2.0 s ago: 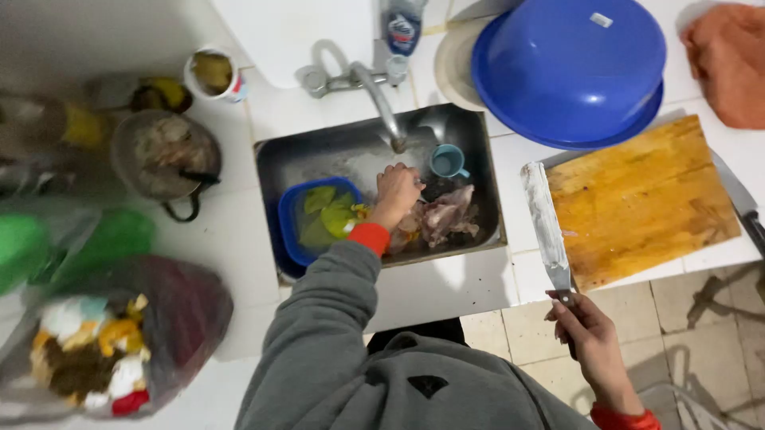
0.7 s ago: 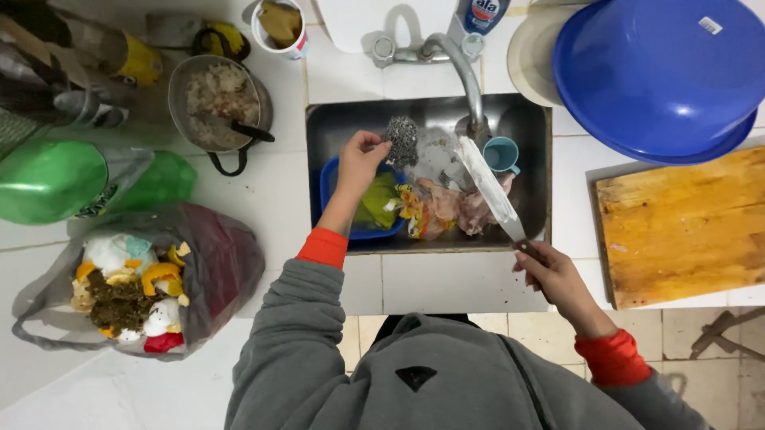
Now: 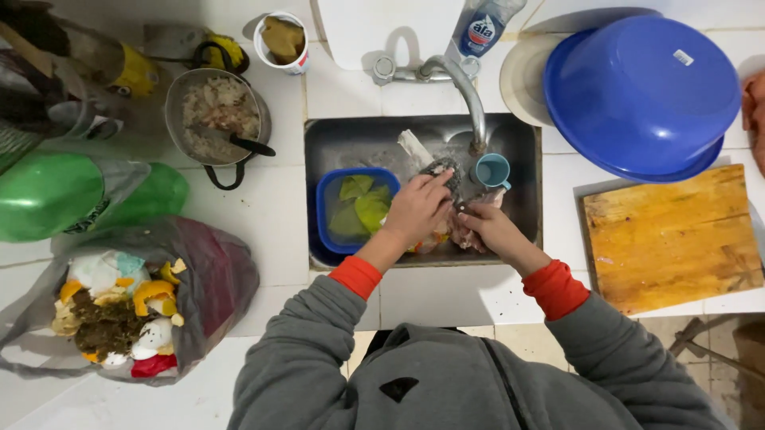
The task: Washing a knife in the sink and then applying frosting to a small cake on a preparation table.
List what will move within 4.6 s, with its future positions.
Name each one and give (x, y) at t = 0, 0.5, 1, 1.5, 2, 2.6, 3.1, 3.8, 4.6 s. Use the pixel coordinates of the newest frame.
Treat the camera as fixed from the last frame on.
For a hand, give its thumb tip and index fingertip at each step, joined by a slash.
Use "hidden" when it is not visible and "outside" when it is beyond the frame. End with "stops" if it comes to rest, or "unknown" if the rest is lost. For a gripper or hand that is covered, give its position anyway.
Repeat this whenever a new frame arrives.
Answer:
long knife with wooden handle: (445, 182) (446, 179) (447, 196) (456, 204) (475, 219) (495, 211) (517, 208) (503, 198) (466, 172)
steel wool scrubber: (443, 173) (442, 164) (432, 163) (421, 155) (387, 153) (354, 151) stops
left hand: (449, 204)/(446, 198) (439, 193)/(457, 174) (439, 190)/(440, 184) (428, 186)/(429, 173) (402, 155)/(402, 152) (463, 98)/(483, 72) (473, 69)/(473, 57) (480, 61)/(450, 83) (471, 74)/(460, 56)
right hand: (462, 217)/(457, 222) (459, 209)/(461, 215) (457, 205)/(460, 221) (472, 220)/(467, 233) (501, 245)/(488, 255) (520, 247)/(516, 245) (538, 245)/(534, 243) (523, 233)/(524, 228) (484, 188)/(484, 183)

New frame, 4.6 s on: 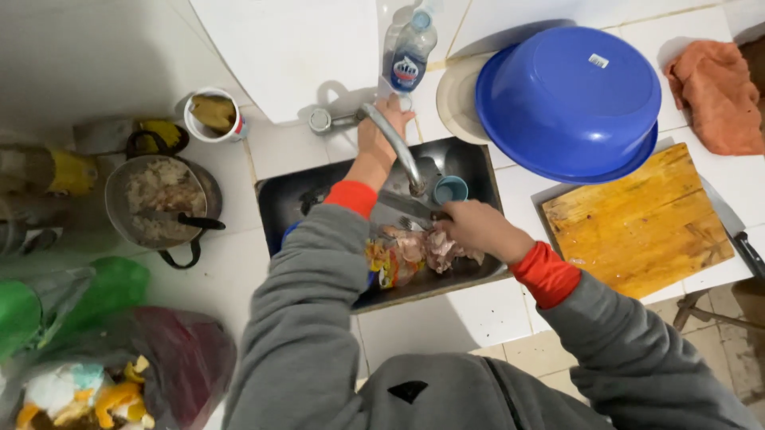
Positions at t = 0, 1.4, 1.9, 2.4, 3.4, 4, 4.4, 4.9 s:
long knife with wooden handle: (421, 213) (435, 210) (435, 218) (435, 207) (451, 213) (421, 219) (434, 215) (428, 215)
left hand: (409, 113)/(395, 98) (388, 205)/(387, 197) (381, 207)/(376, 200) (389, 207)/(389, 196) (384, 201)/(385, 200) (434, 221)/(433, 209) (410, 218)/(410, 210) (381, 212)/(374, 199)
right hand: (440, 226)/(441, 219) (467, 222)/(464, 207) (474, 229)/(471, 217) (473, 222)/(471, 209) (495, 228)/(490, 213) (449, 229)/(448, 212) (464, 227)/(465, 213) (473, 228)/(469, 213)

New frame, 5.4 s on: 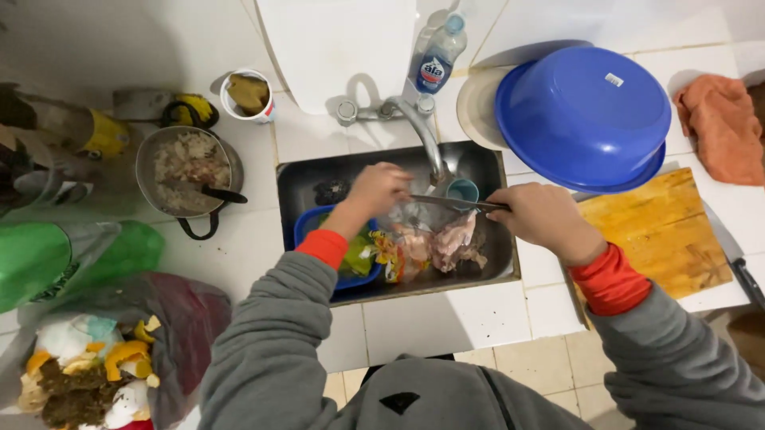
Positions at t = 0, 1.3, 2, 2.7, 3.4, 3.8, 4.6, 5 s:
long knife with wooden handle: (455, 203) (462, 196) (489, 205) (455, 229) (462, 231) (456, 237) (462, 238) (466, 233)
left hand: (401, 197)/(404, 196) (400, 199)/(403, 187) (398, 178)/(394, 179) (407, 178)/(414, 190) (413, 188)/(416, 189) (398, 174)/(409, 185) (418, 173)/(413, 190) (406, 165)/(411, 190)
right hand: (491, 217)/(489, 206) (506, 211)/(505, 202) (514, 221)/(516, 213) (484, 265)/(483, 259) (490, 266)/(491, 260) (481, 273)/(482, 260) (486, 273)/(488, 261) (491, 269)/(494, 261)

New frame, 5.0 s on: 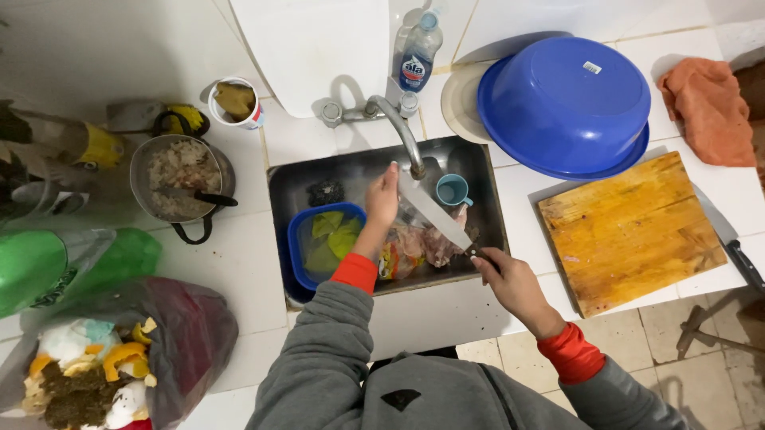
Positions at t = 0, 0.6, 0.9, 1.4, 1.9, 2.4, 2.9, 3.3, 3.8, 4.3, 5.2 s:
long knife with wooden handle: (451, 228) (450, 228) (450, 231) (439, 232) (443, 235) (458, 227) (442, 212) (437, 223) (446, 224) (501, 266) (500, 271)
left hand: (390, 166)/(398, 189) (390, 175)/(406, 190) (407, 189)/(407, 201) (391, 178)/(399, 195) (381, 164)/(392, 199) (450, 208)/(442, 226) (445, 216)/(445, 217) (385, 178)/(384, 184) (367, 153)/(379, 177) (432, 114)/(407, 96) (419, 121)/(415, 95)
right hand: (476, 263)/(480, 254) (476, 262)/(479, 253) (475, 264)/(479, 257) (459, 266)/(464, 251) (464, 263)/(471, 252) (471, 249)/(478, 233) (470, 251)/(476, 231) (466, 261)/(472, 243) (480, 261)/(486, 244) (536, 308)/(541, 294) (533, 310)/(535, 295)

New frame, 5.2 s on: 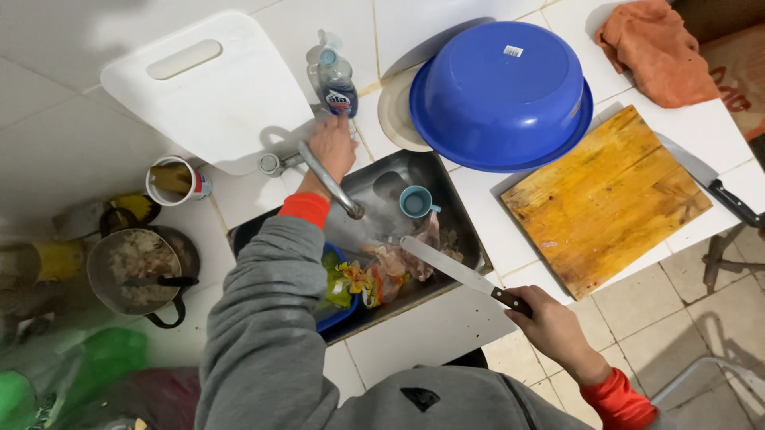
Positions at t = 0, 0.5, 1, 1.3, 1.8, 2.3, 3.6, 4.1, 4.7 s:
long knife with wooden handle: (467, 277) (467, 277) (463, 278) (460, 283) (462, 285) (458, 292) (452, 294) (414, 272) (266, 335)
left hand: (356, 144)/(344, 120) (356, 133)/(345, 123) (369, 133)/(337, 126) (360, 134)/(347, 123) (371, 130)/(338, 122) (358, 135)/(348, 124) (359, 127)/(342, 117) (314, 269)/(323, 251) (292, 329)/(305, 324)
right hand: (507, 311)/(507, 295) (507, 312)/(507, 295) (503, 312)/(502, 295) (501, 315)/(500, 297) (502, 318)/(501, 299) (500, 321)/(497, 304) (495, 324)/(491, 307) (464, 306)/(458, 285) (344, 160)/(343, 134)

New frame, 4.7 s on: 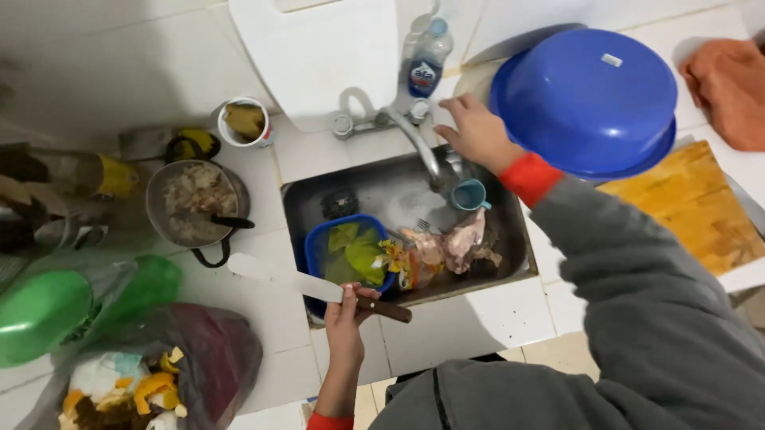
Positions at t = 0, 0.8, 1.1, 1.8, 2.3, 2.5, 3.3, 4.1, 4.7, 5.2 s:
long knife with wooden handle: (319, 288) (299, 305) (303, 300) (313, 297) (313, 309) (312, 308) (316, 303) (323, 298) (324, 302) (334, 293)
round tap knob: (420, 110) (425, 108) (426, 107) (427, 99) (425, 95) (423, 96) (423, 101) (419, 98) (421, 101) (429, 98)
left hand: (346, 288)/(358, 286) (323, 302)/(333, 296) (327, 299)/(336, 293) (338, 298)/(347, 292) (338, 310)/(345, 302) (337, 309)/(345, 300) (343, 309)/(349, 300) (350, 305)/(357, 294) (351, 306)/(357, 296) (360, 302)/(365, 290)
right hand: (436, 128)/(440, 103) (404, 128)/(402, 109) (401, 116)/(408, 104) (412, 120)/(408, 102) (392, 114)/(391, 105) (393, 115)/(393, 105) (420, 141)/(421, 127) (436, 178)/(441, 160) (438, 204)/(446, 184) (437, 198)/(449, 180)

